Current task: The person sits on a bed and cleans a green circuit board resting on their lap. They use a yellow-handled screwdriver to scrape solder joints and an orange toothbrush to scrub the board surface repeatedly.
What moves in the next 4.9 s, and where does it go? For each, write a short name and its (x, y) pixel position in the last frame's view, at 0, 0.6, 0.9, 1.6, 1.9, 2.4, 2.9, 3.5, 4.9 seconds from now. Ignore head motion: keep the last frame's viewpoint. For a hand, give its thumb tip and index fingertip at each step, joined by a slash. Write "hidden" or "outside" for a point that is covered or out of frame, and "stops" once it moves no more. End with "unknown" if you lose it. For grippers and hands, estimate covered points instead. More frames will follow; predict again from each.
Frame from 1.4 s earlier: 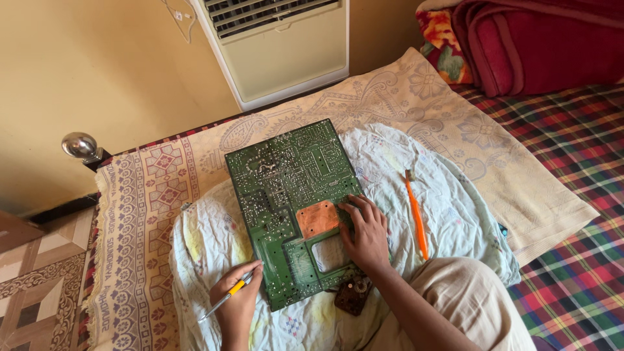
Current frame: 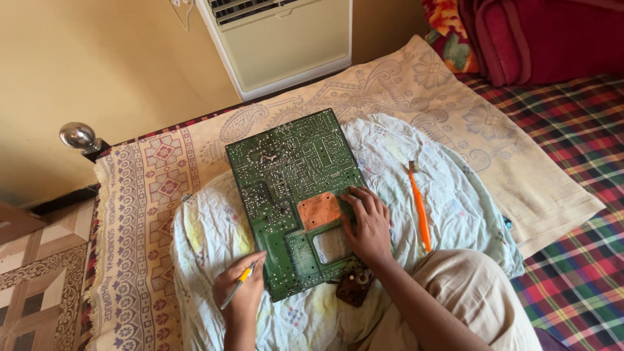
yellow-handled screwdriver: (245, 275) (242, 263) (235, 254) (227, 255) (239, 258) (240, 256) (237, 258) (230, 246) (234, 264)
left hand: (261, 259)/(261, 251) (261, 253)/(257, 251) (257, 254)/(250, 255) (254, 247)/(249, 251) (255, 251)/(253, 250) (259, 254)/(253, 251) (253, 248)/(252, 246) (247, 240)/(244, 240) (243, 251)/(256, 260)

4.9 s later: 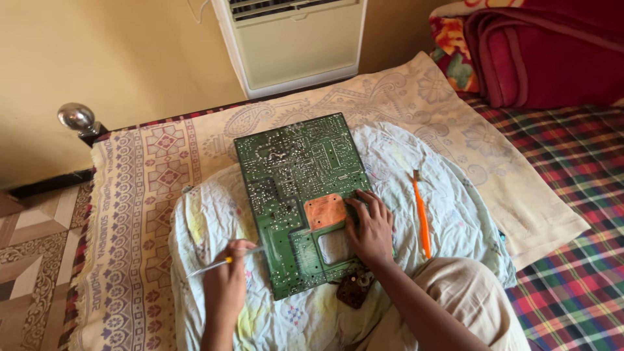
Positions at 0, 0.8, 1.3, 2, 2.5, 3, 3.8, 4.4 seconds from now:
yellow-handled screwdriver: (228, 260) (230, 251) (239, 246) (244, 246) (244, 246) (246, 250) (250, 233) (231, 240)
orange toothbrush: (421, 214) (405, 203) (320, 246) (292, 258) (378, 236) (420, 206) (416, 208) (408, 208)
left hand: (239, 248)/(250, 258) (245, 237)/(246, 232) (250, 236)/(251, 231) (255, 237)/(250, 228) (256, 237)/(256, 239) (261, 251)/(251, 245) (263, 236)/(257, 231) (243, 238)/(241, 234)
right hand: (349, 221)/(351, 199) (407, 223)/(398, 213) (345, 260)/(327, 236) (318, 265)/(301, 251) (386, 245)/(386, 245) (416, 219)/(423, 197) (410, 223)/(419, 200) (399, 224)/(408, 201)

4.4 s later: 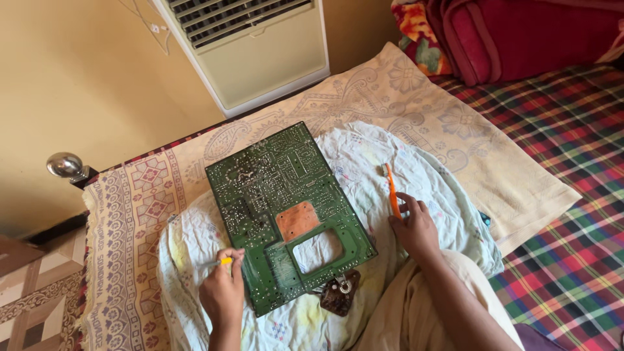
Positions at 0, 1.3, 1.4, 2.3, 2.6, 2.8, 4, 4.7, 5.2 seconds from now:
yellow-handled screwdriver: (226, 260) (233, 278) (236, 281) (244, 261) (246, 245) (255, 246) (241, 251) (244, 279) (244, 280)
left hand: (238, 256)/(235, 254) (248, 270)/(250, 270) (251, 268)/(253, 271) (260, 249)/(257, 251) (259, 235)/(258, 238) (271, 236)/(268, 238) (271, 242)/(257, 245) (266, 263)/(259, 270) (268, 263)/(258, 270)
right hand: (392, 219)/(398, 195) (399, 219)/(405, 195) (400, 217)/(407, 193) (381, 216)/(382, 191) (379, 212)/(377, 190) (381, 214)/(379, 190) (349, 239)/(343, 210) (343, 242)/(337, 213) (345, 240)/(337, 213)

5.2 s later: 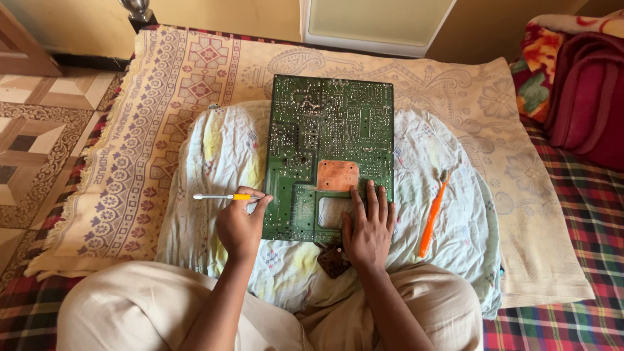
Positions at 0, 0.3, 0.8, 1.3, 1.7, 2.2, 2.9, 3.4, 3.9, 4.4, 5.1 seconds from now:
yellow-handled screwdriver: (242, 197) (249, 172) (247, 175) (251, 175) (247, 208) (245, 210) (252, 198) (252, 199) (250, 203) (258, 200) (307, 217)
left hand: (271, 194)/(259, 195) (274, 176)/(260, 177) (271, 176)/(258, 177) (273, 177)/(260, 179) (269, 208)/(255, 210) (269, 210)/(255, 210) (270, 202)/(258, 201) (270, 203)/(257, 202) (270, 205)/(257, 205) (276, 201)/(262, 201) (286, 209)/(288, 194)
right hand: (349, 214)/(357, 187) (347, 213)/(356, 185) (346, 213)/(355, 186) (345, 213)/(354, 185) (344, 215)/(353, 187) (343, 213)/(352, 187) (343, 212)/(352, 185) (341, 212)/(350, 185) (342, 213)/(351, 186) (346, 212)/(354, 187) (298, 215)/(299, 206)

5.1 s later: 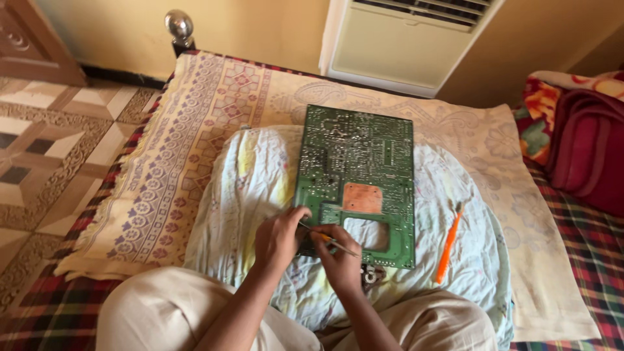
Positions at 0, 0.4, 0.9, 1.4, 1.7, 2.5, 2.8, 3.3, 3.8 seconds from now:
yellow-handled screwdriver: (322, 237) (388, 241) (431, 260) (348, 261) (359, 251) (357, 258) stops
left hand: (301, 228)/(305, 214) (298, 215)/(289, 202) (303, 242)/(280, 214) (294, 253)/(270, 225) (301, 256)/(274, 226) (318, 254)/(289, 223) stops
right hand: (314, 234)/(315, 226) (377, 237)/(377, 226) (410, 247)/(409, 242) (333, 257)/(329, 247) (340, 242)/(342, 240) (345, 244)/(351, 246) (345, 242)/(351, 245) (347, 242)/(351, 241) (345, 235)/(347, 237)

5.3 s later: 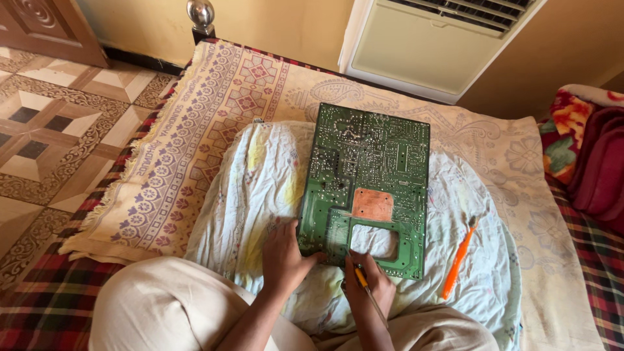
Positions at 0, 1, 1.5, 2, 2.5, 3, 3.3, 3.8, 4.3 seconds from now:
yellow-handled screwdriver: (361, 278) (359, 276) (356, 261) (355, 249) (352, 243) (354, 241) (356, 253) (370, 262) (370, 254)
right hand: (348, 254)/(353, 252) (345, 253)/(349, 251) (344, 242)/(349, 244) (343, 234)/(349, 235) (341, 227)/(345, 230) (342, 225)/(348, 227) (344, 236)/(348, 238) (353, 249)/(358, 247) (355, 241)/(355, 233)

